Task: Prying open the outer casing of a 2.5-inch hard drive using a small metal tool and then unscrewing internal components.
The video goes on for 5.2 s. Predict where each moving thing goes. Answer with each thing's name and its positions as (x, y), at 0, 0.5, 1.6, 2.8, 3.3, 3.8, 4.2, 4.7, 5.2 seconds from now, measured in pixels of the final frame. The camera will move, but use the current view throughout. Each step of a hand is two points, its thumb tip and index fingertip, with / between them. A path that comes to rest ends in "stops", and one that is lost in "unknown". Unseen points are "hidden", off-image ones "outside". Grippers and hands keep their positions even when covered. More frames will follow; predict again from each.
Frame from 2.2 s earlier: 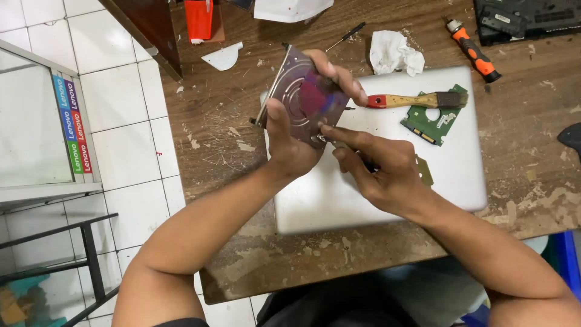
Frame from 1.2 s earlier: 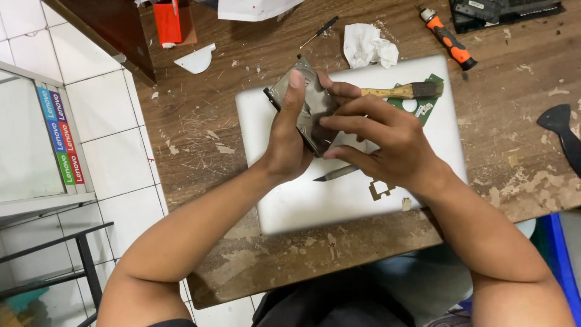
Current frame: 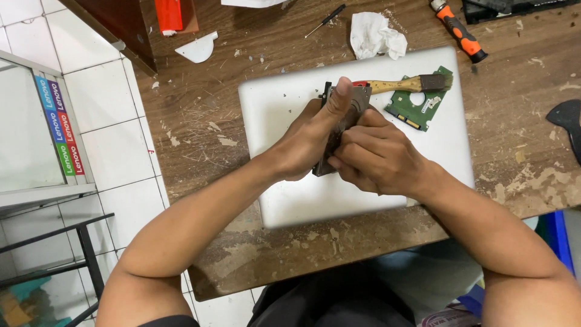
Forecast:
2.5-inch hard drive: (343, 123) (342, 123) (331, 111) (354, 105) (360, 110) (359, 108) (354, 109) stops
left hand: (347, 92)/(362, 133) (337, 83)/(367, 129) (315, 64)/(368, 103) (366, 87)/(353, 138) (374, 95)/(357, 144) (362, 97)/(353, 149) (371, 96)/(362, 155) (367, 97)/(363, 156) (363, 95)/(371, 145)
right hand: (331, 159)/(342, 162) (335, 158)/(344, 164) (325, 174)/(355, 126) (328, 143)/(350, 154) (336, 146)/(357, 160) (335, 147)/(353, 161) (337, 150)/(361, 165) (342, 153)/(370, 165) (349, 151)/(373, 161)

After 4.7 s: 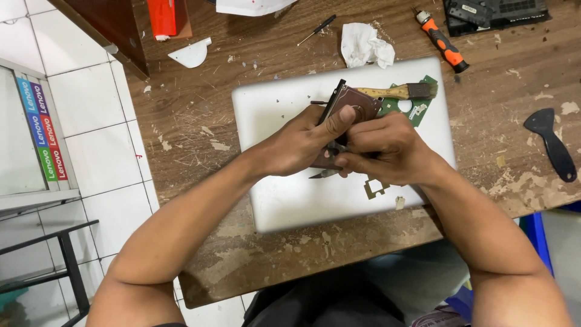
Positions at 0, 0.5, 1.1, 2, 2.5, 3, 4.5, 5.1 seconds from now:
2.5-inch hard drive: (348, 116) (344, 117) (333, 105) (336, 99) (339, 100) (343, 107) (338, 108) (333, 105)
small flat metal tool: (338, 147) (336, 145) hidden hidden hidden hidden (336, 136) (338, 130)
left hand: (360, 103)/(355, 159) (355, 101)/(363, 149) (325, 76)/(356, 105) (340, 93)/(334, 119) (344, 97)/(342, 123) (352, 99)/(344, 130) (335, 76)/(367, 119) (309, 70)/(356, 87)
right hand: (335, 157)/(361, 169) (341, 155)/(364, 165) (321, 158)/(346, 105) (325, 135)/(337, 126) (325, 139)/(342, 132) (325, 148)/(335, 144) (322, 156)/(347, 148) (326, 140)/(345, 131)

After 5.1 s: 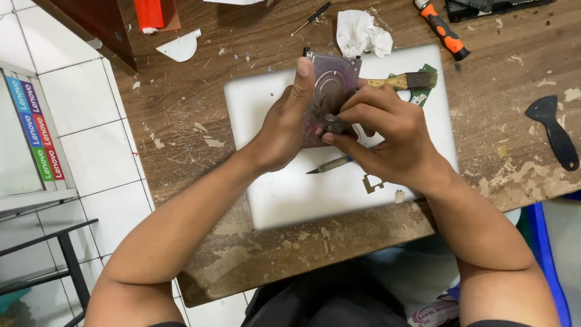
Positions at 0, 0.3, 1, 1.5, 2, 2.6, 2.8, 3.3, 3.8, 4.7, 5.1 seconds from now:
2.5-inch hard drive: (329, 98) (322, 90) (316, 87) (322, 91) (318, 87) (336, 95) (338, 94) (339, 93) (327, 90) (323, 97) (322, 98)
small flat metal tool: (334, 124) (336, 119) (328, 117) (331, 115) (331, 119) (331, 124) (332, 122) (335, 116) (338, 110) stops
left hand: (302, 62)/(353, 78) (299, 83)/(354, 65) (314, 86)/(352, 67) (328, 86)/(354, 97) (309, 57)/(354, 80) (331, 88)/(349, 122) (333, 89)/(344, 121) (338, 96)/(355, 107) (320, 89)/(358, 76) (305, 95)/(344, 59) (300, 94)/(347, 66)
right hand: (323, 135)/(342, 125) (325, 123)/(346, 125) (334, 116)/(335, 124) (341, 117)/(340, 119) (328, 114)/(333, 107) (318, 138)/(342, 122) (324, 130)/(347, 126) (327, 133)/(330, 131) (331, 118)/(341, 126) (338, 122)/(346, 130) (337, 121)/(345, 128)

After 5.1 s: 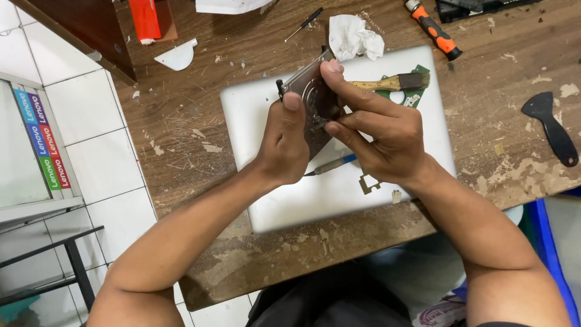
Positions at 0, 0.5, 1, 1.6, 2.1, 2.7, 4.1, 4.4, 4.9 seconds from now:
2.5-inch hard drive: (313, 102) (313, 93) (323, 91) (331, 107) (326, 110) (327, 101) (334, 108) (333, 111) (329, 115)
small flat metal tool: (330, 116) (327, 118) (327, 121) (327, 132) (334, 129) (333, 121) hidden (329, 132) (329, 129)
left hand: (290, 99)/(338, 70) (289, 82)/(339, 72) (315, 94)/(341, 79) (327, 91)/(327, 133) (325, 81)/(339, 146) (316, 73)/(338, 128) (318, 105)/(342, 130) (303, 93)/(347, 127) (287, 89)/(357, 138)
right hand: (329, 124)/(338, 130) (312, 137)/(334, 116) (322, 124)/(339, 128) (326, 139)/(344, 141) (322, 136)/(352, 144) (315, 132)/(331, 117) (329, 134)/(335, 146) (330, 137)/(339, 150) (333, 132)/(339, 145)

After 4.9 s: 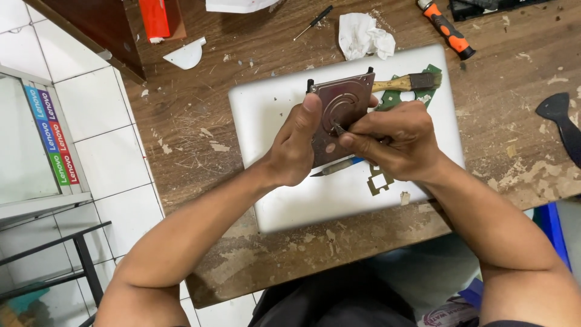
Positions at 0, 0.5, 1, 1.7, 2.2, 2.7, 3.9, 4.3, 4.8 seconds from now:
2.5-inch hard drive: (340, 116) (332, 102) (344, 104) (338, 126) (330, 134) (331, 141) (335, 100) (343, 105) (348, 139)
small flat metal tool: (339, 130) (341, 124) (345, 129) (345, 147) (343, 154) (349, 155) (350, 118) (347, 129) (359, 158)
left hand: (297, 91)/(367, 139) (314, 78)/(366, 104) (330, 91)/(346, 125) (341, 100)/(339, 167) (341, 101)/(339, 167) (338, 100)/(345, 171) (324, 80)/(344, 118) (336, 90)/(340, 131) (356, 114)/(347, 171)
right hand: (342, 133)/(348, 146) (332, 145)/(343, 128) (332, 140)/(346, 146) (328, 159)/(365, 170) (323, 168)/(363, 184) (328, 163)/(358, 179) (333, 135)/(343, 128) (334, 140)/(350, 143) (336, 175)/(386, 182)

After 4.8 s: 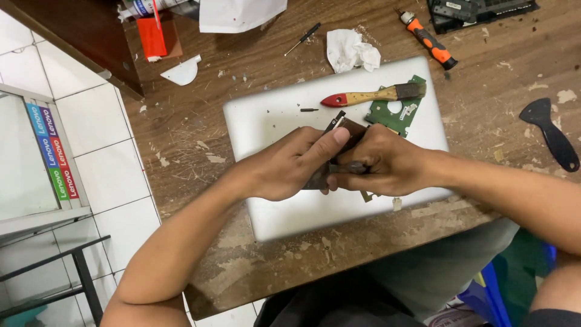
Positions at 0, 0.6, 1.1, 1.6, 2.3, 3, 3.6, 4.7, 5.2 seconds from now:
2.5-inch hard drive: (336, 150) (322, 142) (309, 117) (321, 138) (310, 121) (321, 119) (323, 109) (331, 111) (330, 124)
small flat metal tool: (348, 168) (339, 157) (331, 124) (327, 152) (335, 127) (332, 121) (337, 124) hidden (329, 135)
left hand: (342, 127)/(337, 180) (323, 111)/(338, 173) (301, 75)/(344, 119) (332, 105)/(336, 167) (316, 86)/(353, 122) (310, 106)/(343, 119) (313, 113)/(340, 107) (318, 120)/(349, 109) (301, 121)/(327, 144)
right hand: (326, 184)/(374, 190) (324, 174)/(353, 161) (315, 146)/(331, 139) (322, 157)/(340, 159) (319, 137)/(345, 137) (320, 147)/(332, 99) (324, 140)/(339, 117) (330, 140)/(340, 137) (332, 143)/(341, 146)

